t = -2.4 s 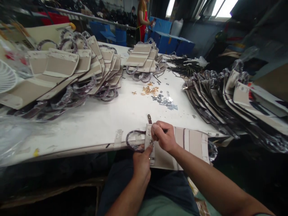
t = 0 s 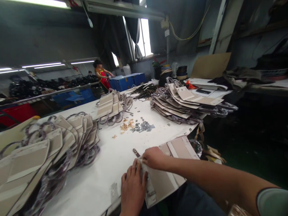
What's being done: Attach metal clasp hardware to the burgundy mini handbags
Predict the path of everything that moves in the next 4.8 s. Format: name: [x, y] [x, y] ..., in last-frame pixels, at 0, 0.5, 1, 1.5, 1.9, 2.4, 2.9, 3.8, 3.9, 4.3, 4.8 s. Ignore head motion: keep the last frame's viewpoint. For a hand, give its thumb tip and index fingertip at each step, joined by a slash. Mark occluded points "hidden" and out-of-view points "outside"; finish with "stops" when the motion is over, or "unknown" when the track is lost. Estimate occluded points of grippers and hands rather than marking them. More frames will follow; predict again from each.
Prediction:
tape-wrapped metal hand tool: hidden hidden hidden hidden hidden hidden [145, 143] [126, 156] [128, 153] [137, 144] [129, 150]
small silver backing plate: hidden [153, 126] [152, 128] [140, 160] [140, 160] [141, 161] hidden hidden hidden [142, 161] [142, 164]
left hand: [142, 172]/[140, 161] [140, 173]/[139, 161] [142, 174]/[139, 162] [143, 174]/[138, 162] [143, 173]/[138, 162] [140, 161]/[138, 167] [142, 158]/[139, 163] unknown
right hand: [143, 160]/[144, 160] [153, 127]/[155, 127] [154, 129]/[154, 130] [144, 162]/[145, 163] [144, 162]/[145, 163] [144, 161]/[143, 161] [140, 149]/[142, 151] [118, 159]/[126, 161] [119, 158]/[128, 159] [128, 141]/[136, 149] [121, 151]/[130, 156]

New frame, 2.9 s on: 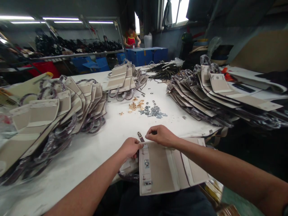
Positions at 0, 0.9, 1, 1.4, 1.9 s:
tape-wrapped metal hand tool: [153, 132] [130, 141] [132, 138] [145, 133] [134, 136]
right hand: [146, 137]/[147, 139] [119, 143]/[128, 146] [120, 141]/[130, 144] [135, 127]/[143, 137] [124, 134]/[133, 141]

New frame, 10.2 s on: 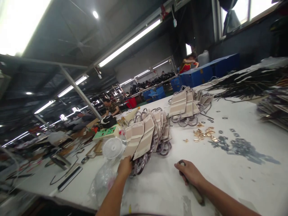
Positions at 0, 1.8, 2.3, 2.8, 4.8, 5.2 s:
tape-wrapped metal hand tool: [192, 184] [207, 204] outside outside hidden outside
beige handbag panel with burgundy strap tab: [145, 138] [177, 172] [222, 205] outside outside outside
beige handbag panel with burgundy handles: [134, 142] [149, 210] [162, 176] [164, 168] [162, 163] [162, 163]
left hand: [133, 160]/[131, 159] outside [156, 211]/[150, 194] [145, 173]/[135, 168] outside outside/[265, 200]
right hand: [175, 164]/[179, 170] [192, 172]/[196, 183] [238, 181]/[251, 193] [252, 199]/[252, 203] unknown

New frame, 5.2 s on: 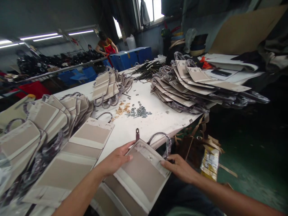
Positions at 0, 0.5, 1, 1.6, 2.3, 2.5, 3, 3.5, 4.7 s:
tape-wrapped metal hand tool: [172, 163] [178, 172] [152, 140] [150, 136] [148, 124] [147, 121] [146, 114] [146, 112] [143, 133]
beige handbag panel with burgundy strap tab: [126, 192] [126, 178] [124, 184] [123, 184] [124, 180] [124, 181] [120, 175] [122, 177] [124, 182]
small silver backing plate: hidden hidden hidden hidden hidden hidden hidden [144, 114] [142, 138]
left hand: [135, 156]/[137, 142] [142, 141]/[141, 137] [140, 142]/[136, 139] [142, 150]/[143, 141] [143, 149]/[144, 140] [143, 150]/[143, 140] [141, 148]/[141, 140] [142, 145]/[142, 138] [142, 146]/[139, 139]
right hand: [160, 160]/[163, 170] [160, 153]/[164, 164] [149, 141]/[146, 140] [147, 137]/[147, 137] [149, 141]/[147, 139] [149, 141]/[147, 140] [143, 116]/[144, 116] [145, 115]/[145, 115] [146, 136]/[143, 138]

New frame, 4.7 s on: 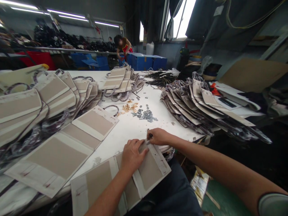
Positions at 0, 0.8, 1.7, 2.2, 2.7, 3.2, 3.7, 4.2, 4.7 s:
tape-wrapped metal hand tool: [150, 136] [139, 139] [142, 144] [153, 150] [153, 152] [134, 153] [133, 150] [133, 145] [129, 141]
beige handbag panel with burgundy strap tab: [121, 181] [107, 197] [92, 199] [95, 198] [94, 199] [94, 203] [89, 203] [87, 202] [87, 195]
small silver backing plate: [148, 142] [132, 143] hidden hidden hidden hidden [125, 153] [125, 153] [127, 150]
left hand: [146, 149]/[144, 141] [129, 147]/[126, 150] [111, 152]/[109, 153] [119, 156]/[116, 160] [120, 157]/[119, 157] [121, 154]/[118, 152] [121, 162]/[125, 154] stops
right hand: [152, 141]/[148, 141] [136, 142]/[136, 141] [138, 148]/[137, 137] [152, 154]/[146, 150] [151, 156]/[146, 150] [129, 155]/[127, 152] [129, 153]/[126, 150] [130, 126]/[134, 136] [128, 127]/[132, 137]

